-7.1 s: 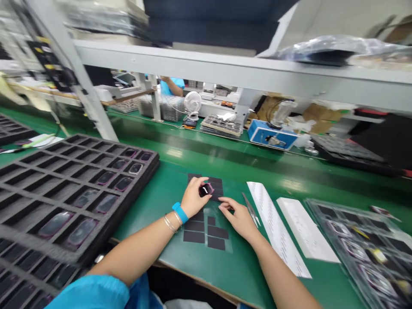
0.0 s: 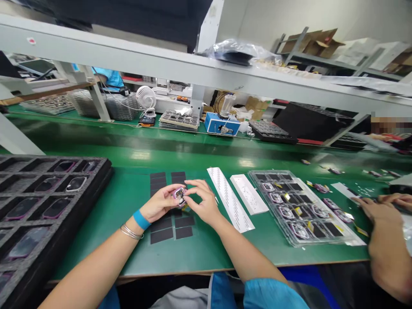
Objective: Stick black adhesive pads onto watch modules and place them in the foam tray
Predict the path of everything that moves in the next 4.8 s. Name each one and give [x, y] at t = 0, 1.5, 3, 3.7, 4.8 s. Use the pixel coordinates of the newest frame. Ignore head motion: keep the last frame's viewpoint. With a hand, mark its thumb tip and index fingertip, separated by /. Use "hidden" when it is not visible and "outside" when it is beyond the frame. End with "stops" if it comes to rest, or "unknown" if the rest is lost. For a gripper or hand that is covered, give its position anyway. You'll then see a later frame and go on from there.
purple watch module with yellow flex cable: [180, 195] [181, 196] [182, 197] [183, 202] [183, 203]
left hand: [181, 200]/[184, 186] [181, 199]/[181, 186] [184, 202]/[184, 188] [186, 203]/[187, 193] [186, 201]/[188, 196]
right hand: [186, 197]/[184, 196] [198, 187]/[198, 187] [188, 192]/[185, 193] [187, 196]/[184, 198] [185, 194]/[182, 193]

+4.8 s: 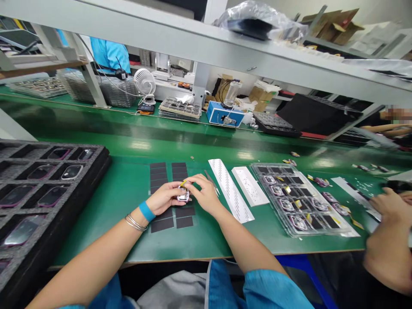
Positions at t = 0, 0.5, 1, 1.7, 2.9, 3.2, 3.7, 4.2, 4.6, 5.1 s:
purple watch module with yellow flex cable: [183, 194] [173, 190] [174, 192] [173, 187] [175, 192] [175, 193] [178, 192] [176, 185] [180, 187] [181, 185]
small black adhesive pad: hidden hidden [183, 193] [189, 178] [179, 191] hidden hidden hidden hidden hidden
left hand: [187, 191]/[190, 187] [178, 186]/[179, 184] [178, 188]/[181, 185] [178, 185]/[180, 182] [182, 186]/[183, 183] [182, 188]/[183, 185] [184, 192]/[185, 187] [180, 185]/[182, 178] [185, 188]/[189, 183] [183, 186]/[186, 180]
right hand: [186, 185]/[183, 184] [184, 199]/[181, 200] [180, 199]/[180, 201] [190, 181]/[193, 183] [179, 192]/[181, 190] [180, 187]/[183, 180] [182, 184]/[182, 184] [180, 190]/[177, 190] [179, 193]/[179, 179] [179, 191]/[179, 175]

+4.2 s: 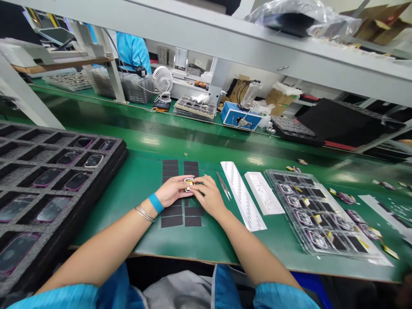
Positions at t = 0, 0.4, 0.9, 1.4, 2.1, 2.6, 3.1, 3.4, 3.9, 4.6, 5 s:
purple watch module with yellow flex cable: [189, 184] [193, 186] [193, 184] [150, 175] [129, 178] [150, 156] [139, 155] stops
left hand: [193, 184]/[195, 177] [198, 188]/[202, 183] [196, 185]/[199, 179] [160, 180]/[151, 160] [137, 181]/[127, 176] [158, 159]/[148, 152] [148, 156]/[133, 150] [147, 156]/[132, 150] [146, 156]/[131, 150] [144, 155]/[126, 149] [145, 155]/[125, 149]
right hand: [192, 189]/[189, 189] [192, 192]/[192, 178] [191, 190]/[192, 174] [200, 180]/[202, 171] [199, 182]/[200, 173] [199, 181]/[199, 174] [198, 182]/[199, 175] stops

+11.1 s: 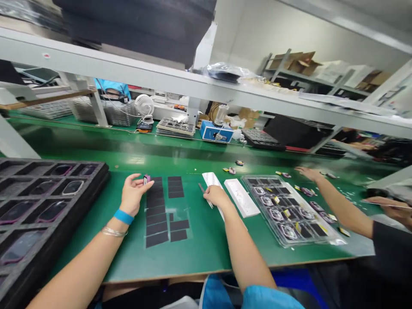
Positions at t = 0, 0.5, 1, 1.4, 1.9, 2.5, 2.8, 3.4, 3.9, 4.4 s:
purple watch module with yellow flex cable: [147, 180] [171, 198] [170, 196] [170, 196] [169, 196] [176, 196] [181, 195] [222, 177] [243, 167] hidden
metal tweezers: [205, 195] [200, 187] [196, 194] [196, 195] [196, 196] [191, 191] [181, 192] stops
left hand: [153, 182]/[141, 175] [174, 197]/[176, 190] [172, 196]/[174, 189] [172, 197]/[174, 189] [172, 196]/[174, 189] [175, 197]/[174, 182] [178, 204]/[179, 185] [160, 196]/[159, 206] [161, 195]/[157, 205] [164, 194]/[155, 206]
right hand: [207, 197]/[207, 197] [194, 185]/[194, 185] [187, 192]/[186, 192] [187, 193]/[185, 193] [185, 194]/[184, 193] [197, 193]/[194, 188] [183, 194]/[182, 189] [257, 174]/[258, 174] [247, 166]/[247, 163] [256, 174]/[257, 177]

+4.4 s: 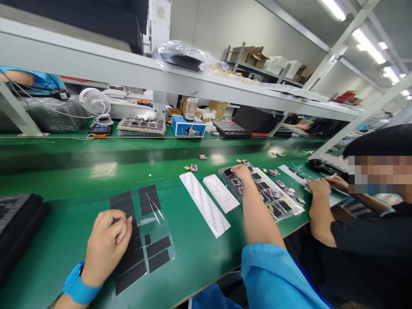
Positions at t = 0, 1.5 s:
clear plastic tray of watch modules: [261, 191] [257, 183]
left hand: [130, 221]/[116, 245] [266, 188]/[263, 186]
right hand: [231, 167]/[232, 169] [306, 206]/[304, 199]

